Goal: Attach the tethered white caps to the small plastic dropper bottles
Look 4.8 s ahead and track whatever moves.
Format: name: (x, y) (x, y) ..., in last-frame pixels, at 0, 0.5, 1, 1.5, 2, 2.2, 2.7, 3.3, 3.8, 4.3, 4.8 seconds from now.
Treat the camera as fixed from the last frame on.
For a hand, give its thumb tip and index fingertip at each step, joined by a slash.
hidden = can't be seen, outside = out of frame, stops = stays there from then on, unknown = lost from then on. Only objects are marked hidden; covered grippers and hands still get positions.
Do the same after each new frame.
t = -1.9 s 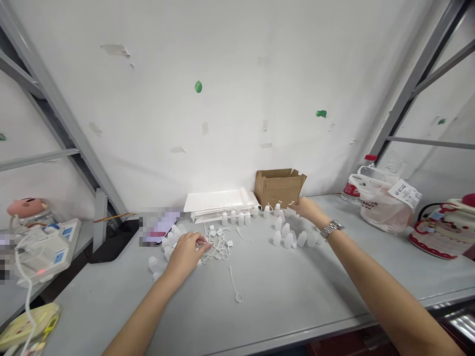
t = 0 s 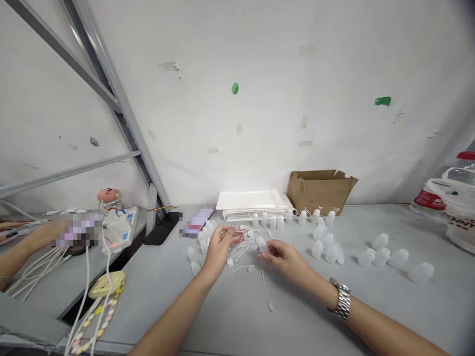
small translucent dropper bottle: (263, 246) (260, 246) (259, 251) (260, 251) (260, 250) (261, 249) (260, 250) (263, 249) (260, 246) (261, 245) (293, 267)
thin white plastic tether strap: (246, 232) (249, 236) (250, 238) (251, 237) (250, 236) (247, 233) (249, 236) (250, 236) (250, 234) (251, 237) (238, 224)
left hand: (235, 225)/(235, 232) (243, 230)/(239, 239) (241, 228)/(239, 236) (238, 226)/(247, 232) (251, 241)/(251, 235) (245, 234)/(245, 231) (251, 238)/(252, 237) (255, 243)/(247, 238) (252, 236)/(254, 242) (252, 239)/(254, 237) (236, 227)/(238, 226)
right hand: (261, 253)/(265, 259) (260, 252)/(260, 257) (260, 255)/(259, 258) (261, 255)/(262, 259) (261, 255)/(261, 256) (262, 254)/(263, 257) (260, 254)/(261, 259) (265, 254)/(259, 245) (266, 255)/(260, 242) (265, 254)/(261, 240) (296, 278)/(287, 250)

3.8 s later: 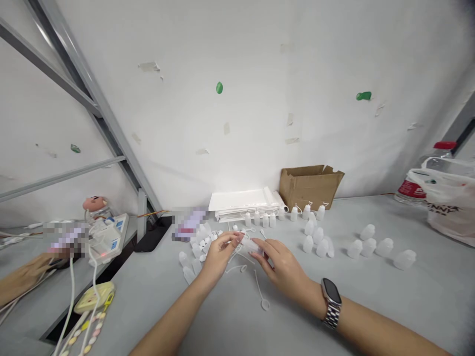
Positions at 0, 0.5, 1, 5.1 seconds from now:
small translucent dropper bottle: (250, 245) (252, 245) (273, 267) hidden
thin white plastic tether strap: (240, 234) (241, 237) (228, 225) (229, 229)
left hand: (242, 236)/(244, 242) (242, 239)/(245, 237) (226, 228)/(228, 227) (229, 232)/(227, 231)
right hand: (257, 254)/(251, 242) (256, 253)/(251, 240) (278, 277)/(267, 249) unknown

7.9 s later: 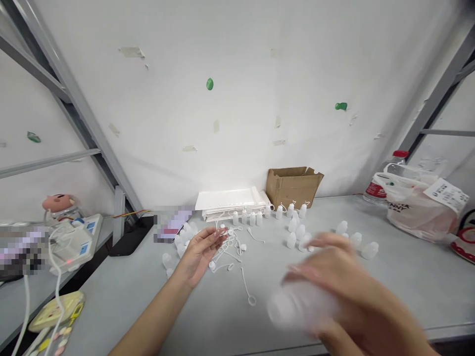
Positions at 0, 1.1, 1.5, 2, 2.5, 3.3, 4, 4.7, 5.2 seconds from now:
small translucent dropper bottle: (303, 308) (237, 244) (237, 245) (236, 246) (232, 244) (235, 247) (238, 247) (235, 253) (239, 247)
thin white plastic tether strap: (219, 228) (222, 230) (224, 231) (225, 233) (224, 237) (227, 238) (231, 237) (229, 236) (233, 236)
left hand: (219, 232)/(217, 230) (223, 233)/(223, 236) (227, 235)/(229, 232) (229, 236)/(230, 231) (225, 234)/(229, 231) (228, 237)/(235, 234) (233, 237)/(240, 235) (230, 235)/(237, 236) (236, 241)/(241, 234)
right hand: (298, 299)/(285, 275) (239, 252)/(242, 250) (239, 251)/(242, 252) (241, 251)/(238, 251) (242, 250)/(238, 252) (235, 248)/(240, 257) (236, 249)/(240, 258) (235, 250)/(238, 265) (240, 250)/(240, 252)

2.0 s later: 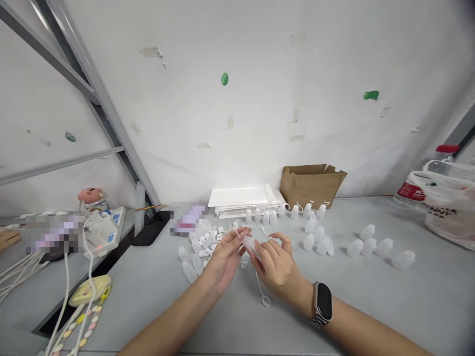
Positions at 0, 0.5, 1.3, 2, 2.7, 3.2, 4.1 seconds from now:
thin white plastic tether strap: (239, 231) (238, 235) (241, 236) (245, 235) (243, 234) (247, 235) (248, 235)
left hand: (243, 235)/(244, 229) (239, 232)/(242, 230) (242, 235)/(249, 232) (247, 235)/(254, 234) (245, 234)/(252, 234) (250, 239)/(255, 233) (252, 239)/(259, 234)
right hand: (256, 250)/(252, 250) (257, 249)/(252, 251) (249, 247)/(254, 257) (250, 248)/(253, 257) (249, 249)/(253, 265) (254, 250)/(254, 251) (248, 249)/(255, 262)

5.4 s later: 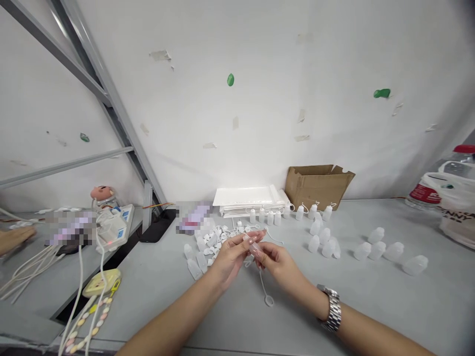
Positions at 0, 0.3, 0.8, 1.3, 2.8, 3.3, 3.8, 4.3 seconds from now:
small translucent dropper bottle: (253, 247) (254, 249) (255, 250) (252, 250) (261, 239) (274, 276) (287, 302) (287, 304)
thin white plastic tether strap: (247, 234) (248, 235) (250, 236) (248, 235) (250, 227) (229, 242) (224, 266) (228, 261)
left hand: (254, 239)/(260, 234) (255, 243)/(260, 232) (253, 238)/(263, 237) (249, 235)/(257, 241) (231, 246)/(234, 245) (230, 241)/(235, 238) (232, 233)/(235, 231) (239, 233)/(240, 231)
right hand: (252, 248)/(256, 262) (252, 249)/(256, 262) (254, 247)/(259, 267) (256, 249)/(255, 266) (267, 238)/(258, 252) (296, 273)/(270, 307) (313, 300)/(288, 335) (295, 278)/(272, 301)

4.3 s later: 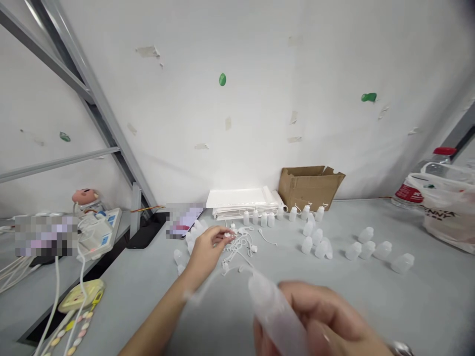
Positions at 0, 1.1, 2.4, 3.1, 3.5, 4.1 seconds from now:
small translucent dropper bottle: (278, 316) (246, 250) (244, 242) (246, 245) stops
thin white plastic tether strap: (217, 270) (238, 237) (236, 232) (242, 230) stops
right hand: (287, 288)/(263, 312) (243, 255)/(254, 262) (247, 243)/(246, 249) (249, 244)/(249, 255) (246, 248)/(248, 251) (246, 250)/(250, 258)

